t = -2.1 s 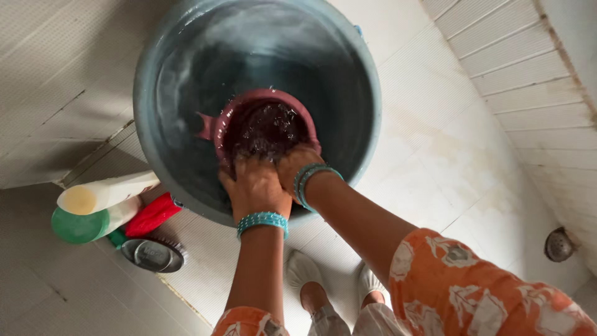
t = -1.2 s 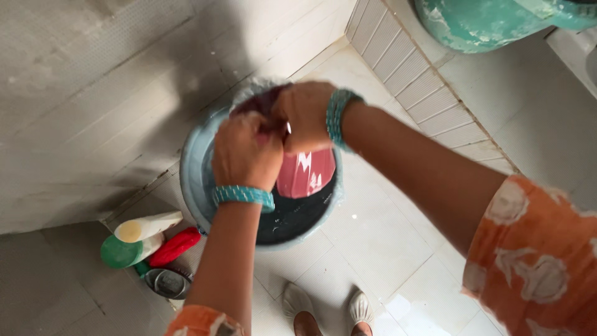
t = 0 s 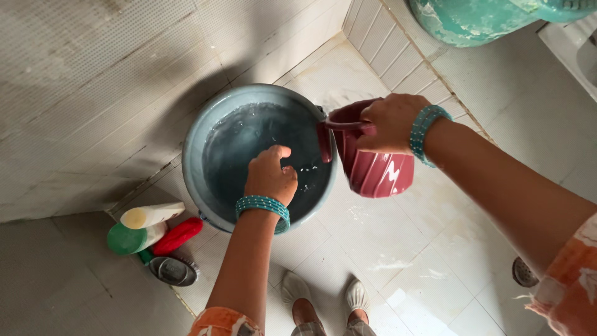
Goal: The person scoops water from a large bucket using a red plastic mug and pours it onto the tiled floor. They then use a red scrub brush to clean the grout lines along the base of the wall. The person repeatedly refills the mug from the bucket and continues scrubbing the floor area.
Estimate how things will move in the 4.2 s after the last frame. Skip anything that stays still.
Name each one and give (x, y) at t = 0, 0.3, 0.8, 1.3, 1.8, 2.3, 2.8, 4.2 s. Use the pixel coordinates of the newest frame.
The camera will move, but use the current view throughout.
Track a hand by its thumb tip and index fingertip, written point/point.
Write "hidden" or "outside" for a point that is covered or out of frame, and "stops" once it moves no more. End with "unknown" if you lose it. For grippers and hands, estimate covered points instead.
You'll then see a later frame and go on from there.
dark red plastic mug: (373, 151) (378, 157) (378, 215) (333, 334) outside outside outside (275, 158)
left hand: (287, 166)/(286, 152) (289, 200)/(287, 189) (284, 247)/(288, 239) (261, 294)/(261, 282) (223, 331)/(224, 311) outside outside/(226, 326) (286, 191)/(254, 150)
right hand: (362, 145)/(371, 132) (381, 175)/(385, 168) (384, 238)/(384, 223) outside/(346, 335) outside outside outside (289, 157)/(285, 154)

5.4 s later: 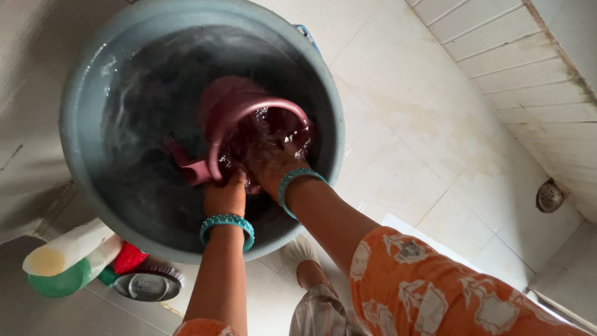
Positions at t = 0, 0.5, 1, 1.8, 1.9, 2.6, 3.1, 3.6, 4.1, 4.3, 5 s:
dark red plastic mug: (250, 131) (251, 131) (338, 78) outside outside outside outside (576, 230) outside outside (564, 241)
left hand: (242, 167)/(229, 171) (230, 169)/(218, 170) (311, 104)/(301, 163) outside/(547, 122) outside/(558, 128) outside/(576, 141) outside/(589, 139) outside/(583, 161) outside/(585, 161) outside/(592, 163) outside/(596, 163)
right hand: (261, 175)/(244, 150) (263, 185)/(250, 172) (359, 168)/(327, 147) outside outside outside outside outside outside outside outside/(596, 241)

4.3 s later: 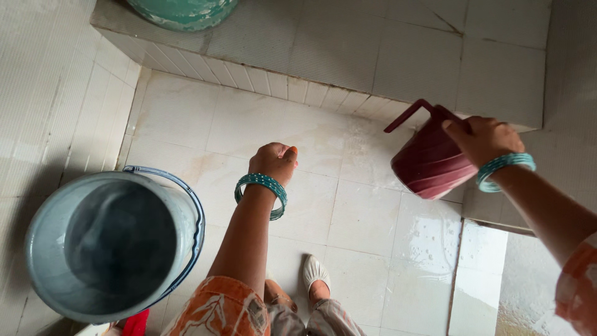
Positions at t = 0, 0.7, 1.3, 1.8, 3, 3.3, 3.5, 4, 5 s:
dark red plastic mug: (435, 155) (351, 190) (363, 176) (238, 157) (101, 260) (130, 259) (131, 256) (95, 234) outside
left hand: (293, 150)/(290, 153) (290, 147)/(287, 154) (270, 149)/(269, 154) (187, 165)/(180, 165) (121, 318)/(83, 326) (126, 333)/(76, 331) (122, 333)/outside outside outside
right hand: (447, 128)/(465, 146) (370, 166)/(376, 179) (383, 148)/(389, 152) (243, 182)/(240, 169) (100, 268)/(102, 254) (102, 267)/(97, 251) (110, 269)/(106, 255) (116, 247)/(112, 233) outside

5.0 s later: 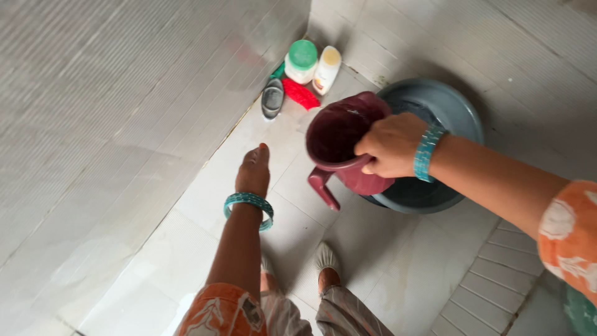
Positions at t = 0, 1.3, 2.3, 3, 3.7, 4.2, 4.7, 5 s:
dark red plastic mug: (350, 145) outside (261, 295) (378, 197) (435, 183) (454, 122) (449, 136) (433, 140)
left hand: (264, 144)/(259, 151) outside/(95, 320) (214, 242)/(209, 235) (299, 171)/(294, 175) (342, 140)/(341, 150) (345, 142)/(335, 147) (355, 139)/(339, 140) (358, 137)/(340, 134)
right hand: (369, 167)/(364, 158) outside (242, 317)/(258, 277) (359, 222)/(389, 193) (393, 167)/(429, 145) (458, 146)/(461, 140) (446, 149)/(448, 144) (432, 147)/(433, 143)

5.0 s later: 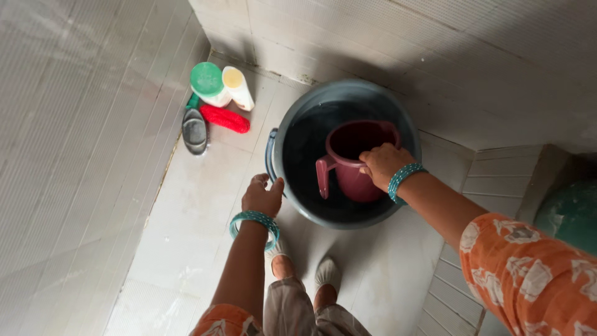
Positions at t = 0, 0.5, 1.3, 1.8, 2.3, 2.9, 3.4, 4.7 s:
dark red plastic mug: (361, 159) (358, 173) (349, 159) (388, 171) (422, 116) outside hidden hidden
left hand: (279, 180)/(264, 176) (294, 160)/(265, 142) (288, 162)/(266, 139) (311, 121)/(299, 119) (313, 35)/(295, 50) outside unknown
right hand: (361, 168)/(363, 160) (346, 172)/(342, 145) (346, 179)/(355, 177) (398, 206)/(399, 199) (442, 201)/(455, 179) unknown

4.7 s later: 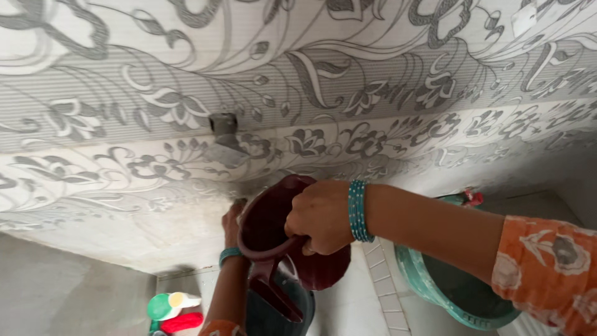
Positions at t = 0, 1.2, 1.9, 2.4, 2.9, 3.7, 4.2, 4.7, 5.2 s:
dark red plastic mug: (294, 233) (319, 219) (271, 207) (372, 245) (376, 206) (272, 276) (203, 307) (186, 242) (199, 267)
left hand: (245, 211)/(243, 201) (243, 230)/(243, 232) (197, 183)/(201, 180) (279, 192)/(285, 192) (297, 165)/(309, 162) (245, 263)/(238, 262) (229, 322)/(202, 309) (242, 290)/(223, 279) (200, 278)/(177, 274)
right hand: (309, 254)/(302, 238) (322, 231)/(327, 213) (254, 202)/(269, 188) (339, 226)/(356, 211) (358, 204)/(370, 187) (319, 302)/(307, 294) (280, 278)/(274, 271) (268, 241)/(264, 236) (265, 276)/(251, 241)

